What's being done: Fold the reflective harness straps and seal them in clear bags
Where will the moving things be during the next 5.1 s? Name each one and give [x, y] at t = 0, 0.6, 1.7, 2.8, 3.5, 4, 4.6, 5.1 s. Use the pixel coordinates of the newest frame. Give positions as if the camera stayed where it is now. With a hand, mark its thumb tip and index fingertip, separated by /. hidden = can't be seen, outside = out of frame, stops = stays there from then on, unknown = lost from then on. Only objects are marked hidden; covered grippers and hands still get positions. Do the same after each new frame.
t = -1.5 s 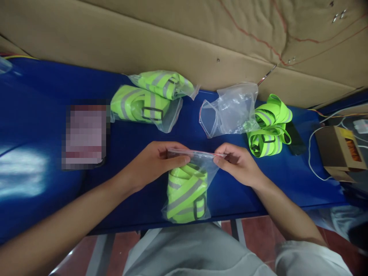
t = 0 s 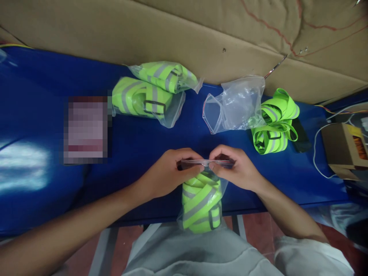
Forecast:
green reflective harness in clear zip bag: [202, 199] [205, 199] [205, 189] [178, 49] [158, 63] stops
green reflective harness strap: [272, 137] [272, 137] [272, 137] [272, 137] [284, 137] [254, 137] [224, 134] [218, 135]
left hand: [208, 168]/[204, 168] [210, 168]/[205, 157] [196, 151]/[195, 159] [172, 85]/[166, 23] [192, 154]/[205, 146] [200, 164]/[206, 164] [197, 157]/[199, 159] [148, 144]/[157, 133]
right hand: [209, 165]/[211, 166] [208, 165]/[211, 166] [211, 154]/[211, 155] [216, 148]/[210, 150] [266, 135]/[255, 128] [257, 148]/[266, 130] [217, 153]/[214, 150] [201, 170]/[196, 154]

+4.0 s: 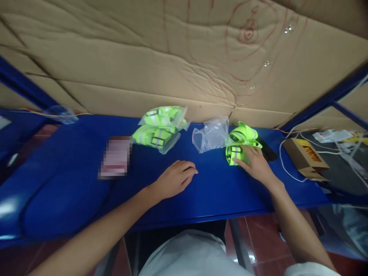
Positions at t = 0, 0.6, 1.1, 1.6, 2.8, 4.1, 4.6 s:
green reflective harness strap: [236, 155] [211, 153] [206, 155] [204, 155] [209, 162] [202, 162] [202, 163]
left hand: [192, 173]/[197, 174] [189, 167]/[191, 169] [157, 159]/[163, 152] [139, 161]/[132, 152] [197, 168]/[197, 158] [194, 157]/[191, 152] [186, 160]/[183, 151]
right hand: [234, 159]/[237, 146] [204, 164]/[200, 161] [193, 177]/[188, 166] [195, 173]/[189, 163] [199, 174]/[201, 163] [212, 161]/[211, 159] [229, 142]/[228, 136]

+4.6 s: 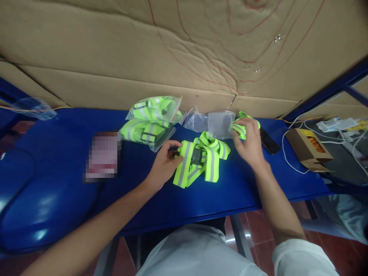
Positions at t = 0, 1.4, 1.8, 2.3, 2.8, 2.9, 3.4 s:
green reflective harness strap: [244, 126] [236, 113] stops
left hand: [183, 157]/[179, 147] [187, 162]/[185, 152] [187, 162]/[186, 152] [191, 161]/[187, 151] [190, 156]/[185, 147] [192, 158]/[187, 146] [180, 154]/[174, 134]
right hand: [230, 136]/[229, 129] [233, 116]/[240, 109] [233, 122]/[245, 110] [212, 141]/[214, 142] [192, 171]/[193, 160] [192, 168]/[192, 158] [210, 145]/[209, 138]

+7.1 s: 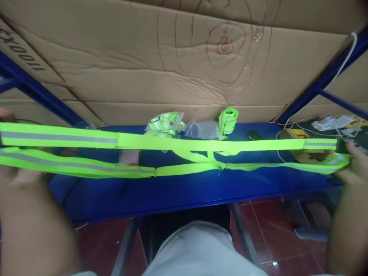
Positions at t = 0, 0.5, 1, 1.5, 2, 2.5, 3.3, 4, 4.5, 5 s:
green reflective harness strap: [193, 155] [194, 161] [197, 174] [203, 175] [203, 176] [201, 175] [199, 172] [198, 175] [195, 175] [194, 176]

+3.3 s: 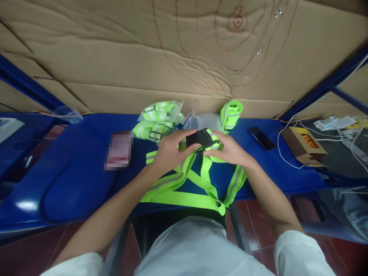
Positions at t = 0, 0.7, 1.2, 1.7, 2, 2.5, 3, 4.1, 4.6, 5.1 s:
green reflective harness strap: [198, 172] [197, 175] [195, 175] [194, 178] [195, 182] [200, 177] [198, 174] [190, 166] [186, 167] [188, 170]
left hand: [198, 144]/[196, 131] [201, 155]/[197, 143] [187, 166]/[195, 147] [176, 132]/[192, 162] [198, 164]/[198, 168] [194, 145]/[199, 148] [203, 157]/[201, 146] [201, 161]/[204, 151] [199, 155]/[201, 156] [199, 159]/[200, 155]
right hand: [202, 156]/[201, 137] [195, 166]/[191, 145] [212, 157]/[200, 143] unknown

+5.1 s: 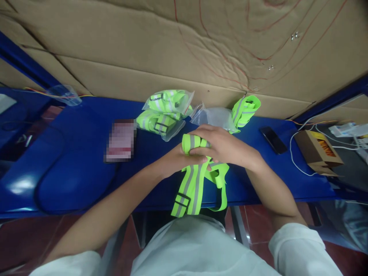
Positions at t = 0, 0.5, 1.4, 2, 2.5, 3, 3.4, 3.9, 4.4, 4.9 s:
green reflective harness strap: [198, 170] [199, 163] [199, 174] [200, 168] [198, 177] [198, 166] [194, 160] [194, 158] [206, 140] [216, 131]
left hand: [212, 160]/[212, 155] [215, 169]/[216, 163] [212, 163]/[215, 157] [215, 174]/[217, 172] [213, 172]/[214, 165] [213, 165]/[216, 166] [212, 156]/[215, 157] [212, 160]/[211, 154] [203, 137]/[210, 139] [206, 158]/[204, 149]
right hand: [189, 152]/[185, 140] [194, 130]/[196, 136] [190, 145]/[193, 143] [192, 121]/[198, 143] [191, 163]/[187, 148] [193, 129]/[198, 138] [193, 121]/[192, 121] [190, 148]/[183, 122] [202, 124]/[201, 106] [214, 116]/[216, 100]

